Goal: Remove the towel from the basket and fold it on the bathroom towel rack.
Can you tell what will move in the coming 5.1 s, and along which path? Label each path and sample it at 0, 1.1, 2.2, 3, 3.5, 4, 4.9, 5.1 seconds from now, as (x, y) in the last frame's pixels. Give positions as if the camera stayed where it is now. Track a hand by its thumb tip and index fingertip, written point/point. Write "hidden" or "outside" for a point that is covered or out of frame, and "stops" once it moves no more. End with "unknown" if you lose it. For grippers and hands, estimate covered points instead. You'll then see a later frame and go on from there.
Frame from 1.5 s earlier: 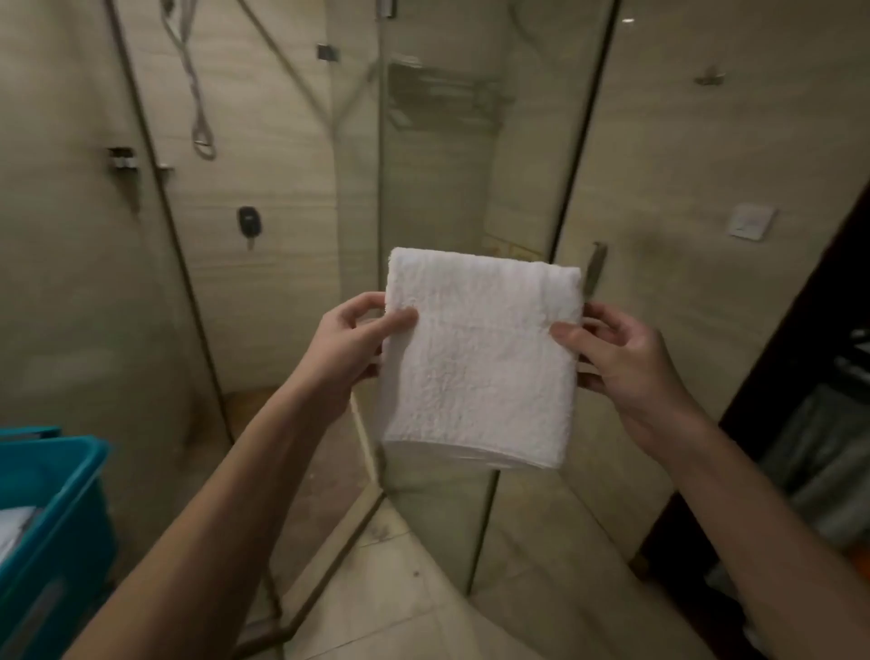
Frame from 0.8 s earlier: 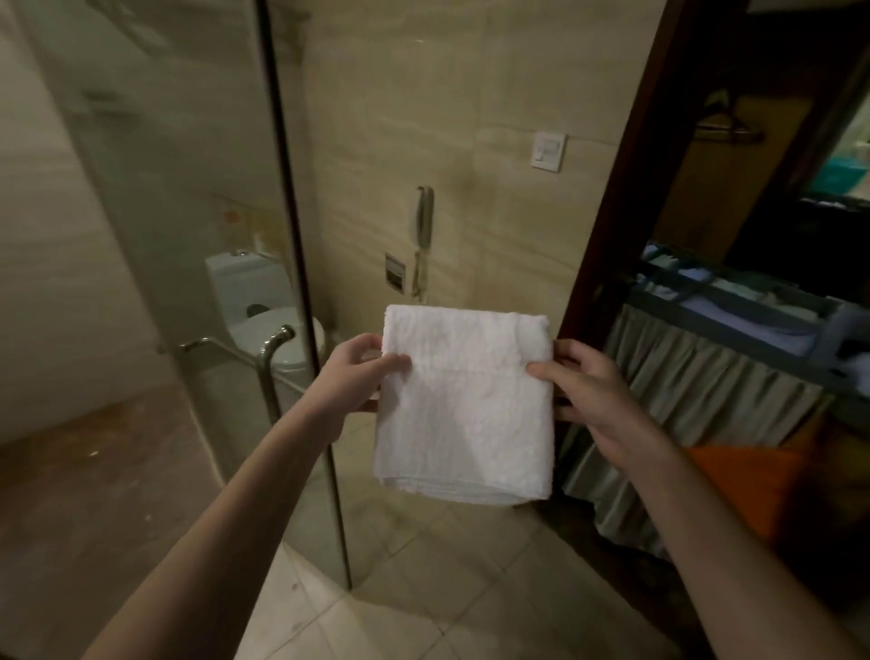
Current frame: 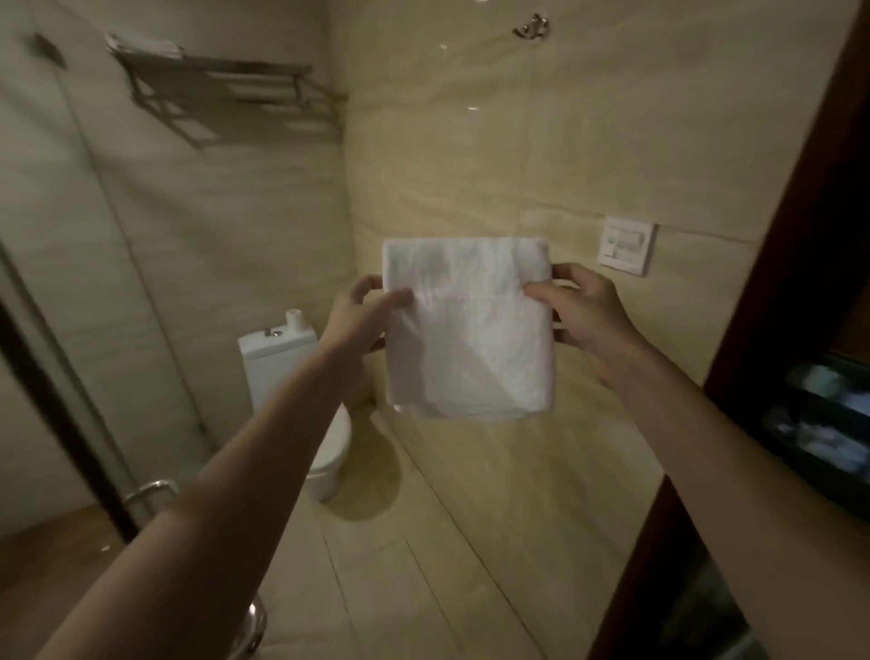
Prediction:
small folded white towel: (469, 327) (250, 108) (160, 31) (140, 3) (150, 26) (153, 38) (163, 56) hidden
left hand: (409, 293)/(404, 289) (201, 84)/(197, 82) (118, 1)/outside outside (122, 13)/(117, 20) (125, 16)/(127, 26) (182, 140)/(174, 127) (209, 214)/(204, 206)
right hand: (525, 286)/(529, 275) (278, 83)/(282, 82) (182, 3)/(182, 1) outside (172, 20)/(173, 23) (177, 26)/(176, 28) (225, 139)/(223, 132) (260, 207)/(259, 202)

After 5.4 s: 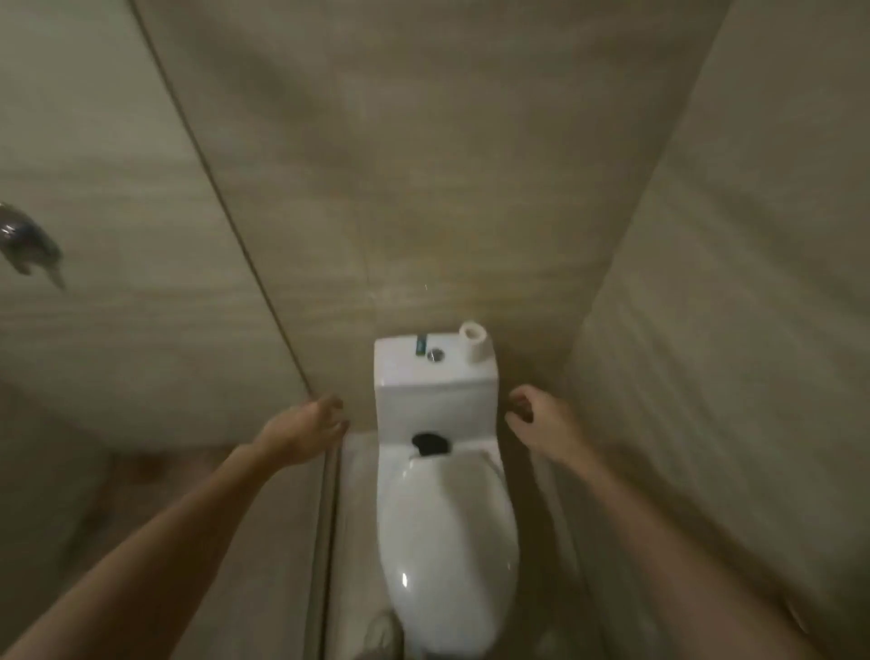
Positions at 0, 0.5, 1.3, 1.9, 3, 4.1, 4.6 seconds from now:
left hand: (347, 422)/(339, 409) outside (497, 586)/(493, 588) outside unknown
right hand: (508, 417)/(510, 403) outside outside outside unknown

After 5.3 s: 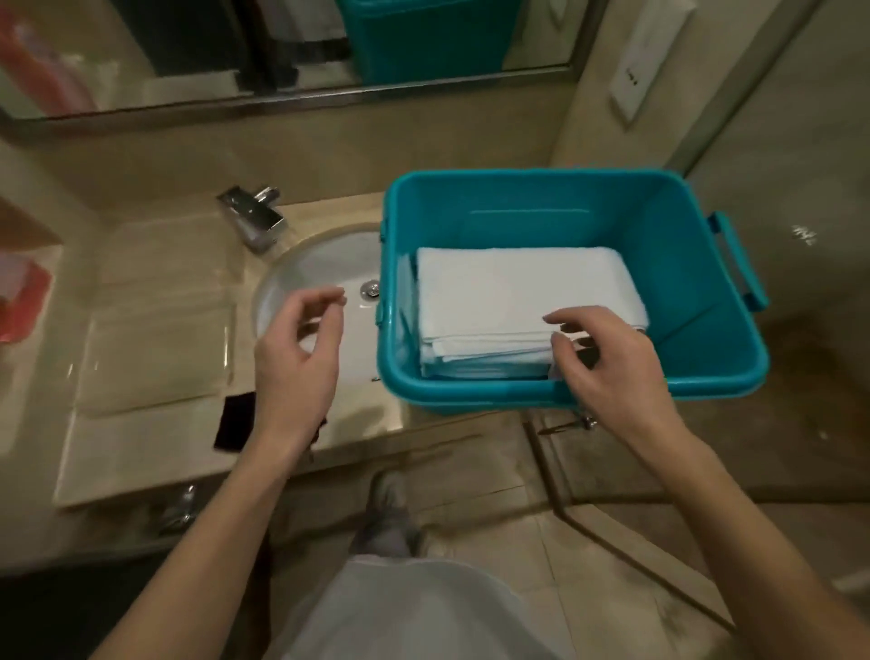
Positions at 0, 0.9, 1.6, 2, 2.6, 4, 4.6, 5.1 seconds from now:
large folded white towel: (523, 302) (525, 312) (525, 309) (528, 303) (542, 291) (563, 223) (608, 161) (746, 186)
left hand: (337, 309)/(347, 295) (521, 273)/(528, 259) (523, 295)/(527, 257) (483, 263)/(456, 250) (465, 279)/(450, 287) (503, 172)/(476, 188) (518, 77)/(494, 99) (613, 43)/(625, 42)
right hand: (558, 334)/(548, 316) (596, 257)/(620, 262) (598, 239)/(610, 257) (605, 245)/(609, 260) (631, 221)/(650, 242) (674, 211)/(666, 211) (771, 163)/(783, 136) outside

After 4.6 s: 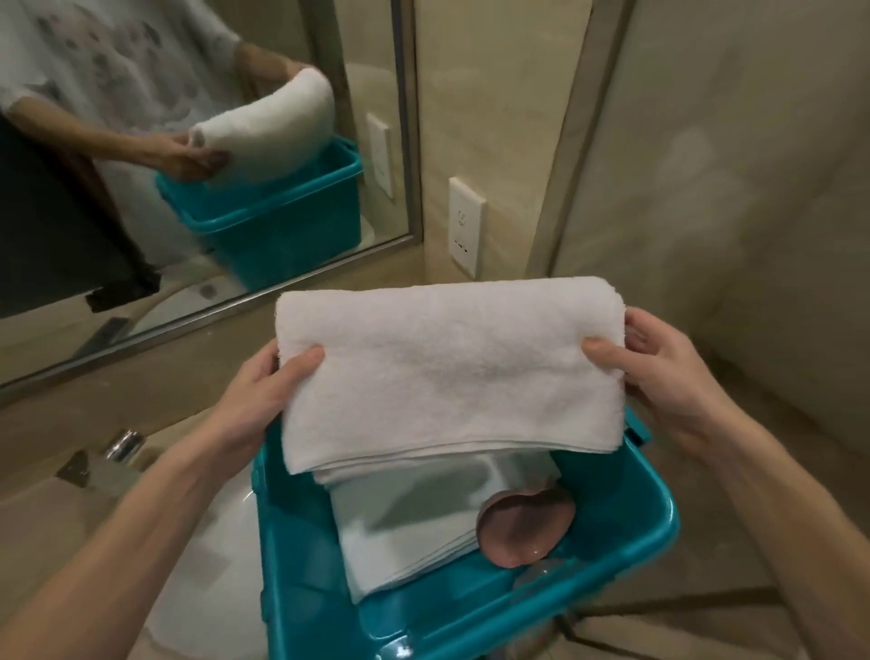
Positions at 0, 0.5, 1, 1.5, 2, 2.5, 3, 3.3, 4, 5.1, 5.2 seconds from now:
large folded white towel: (451, 370) (556, 463) hidden hidden hidden hidden hidden hidden hidden hidden hidden
left hand: (329, 351)/(326, 339) (384, 365)/(410, 320) outside unknown
right hand: (586, 347)/(586, 317) outside unknown

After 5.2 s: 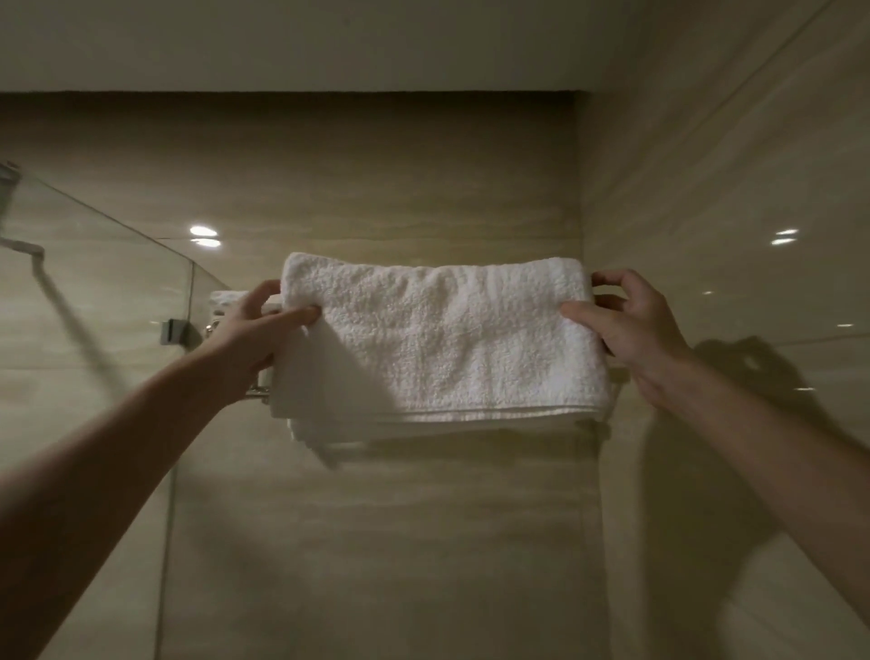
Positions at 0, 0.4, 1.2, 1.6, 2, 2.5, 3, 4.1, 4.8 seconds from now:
large folded white towel: (440, 343) (458, 281) (447, 310) (438, 313) (425, 315) (431, 316) hidden hidden hidden
left hand: (319, 309)/(309, 291) (368, 254)/(356, 241) (384, 272)/(382, 269) (396, 328)/(400, 296) (380, 322)/(390, 296) (385, 362)/(373, 311) outside/(301, 651) unknown
right hand: (560, 303)/(581, 280) (542, 247)/(559, 232) (514, 286)/(519, 298) (484, 336)/(482, 289) (466, 324)/(462, 302) (474, 344)/(477, 309) (473, 649)/(466, 639) outside unknown

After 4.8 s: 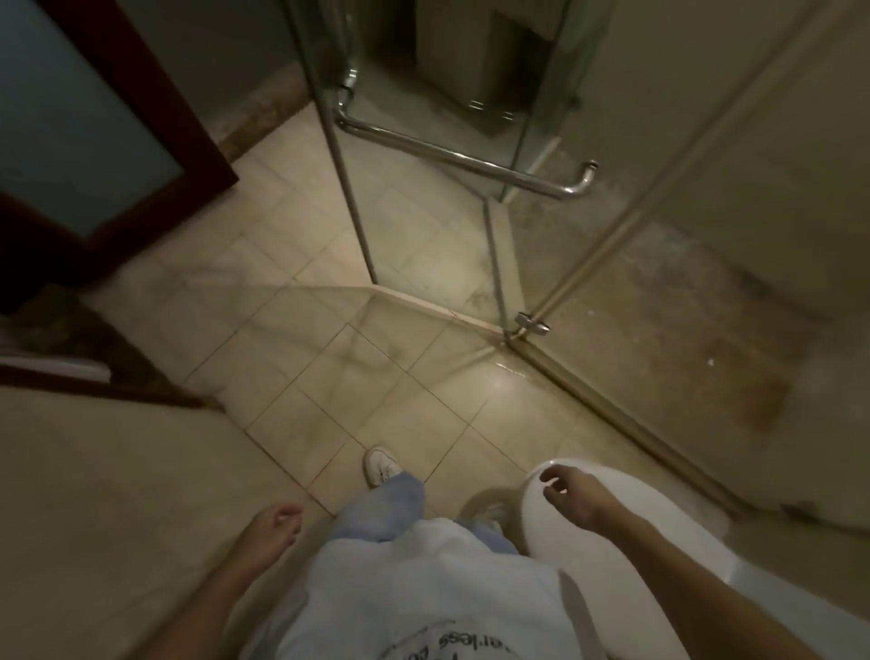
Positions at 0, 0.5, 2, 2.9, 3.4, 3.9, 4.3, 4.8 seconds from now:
left hand: (294, 524)/(300, 523) (231, 420)/(236, 423) (92, 26)/(100, 32) outside outside outside outside outside
right hand: (548, 489)/(543, 481) (432, 379)/(432, 376) (256, 129)/(265, 139) outside outside outside outside outside

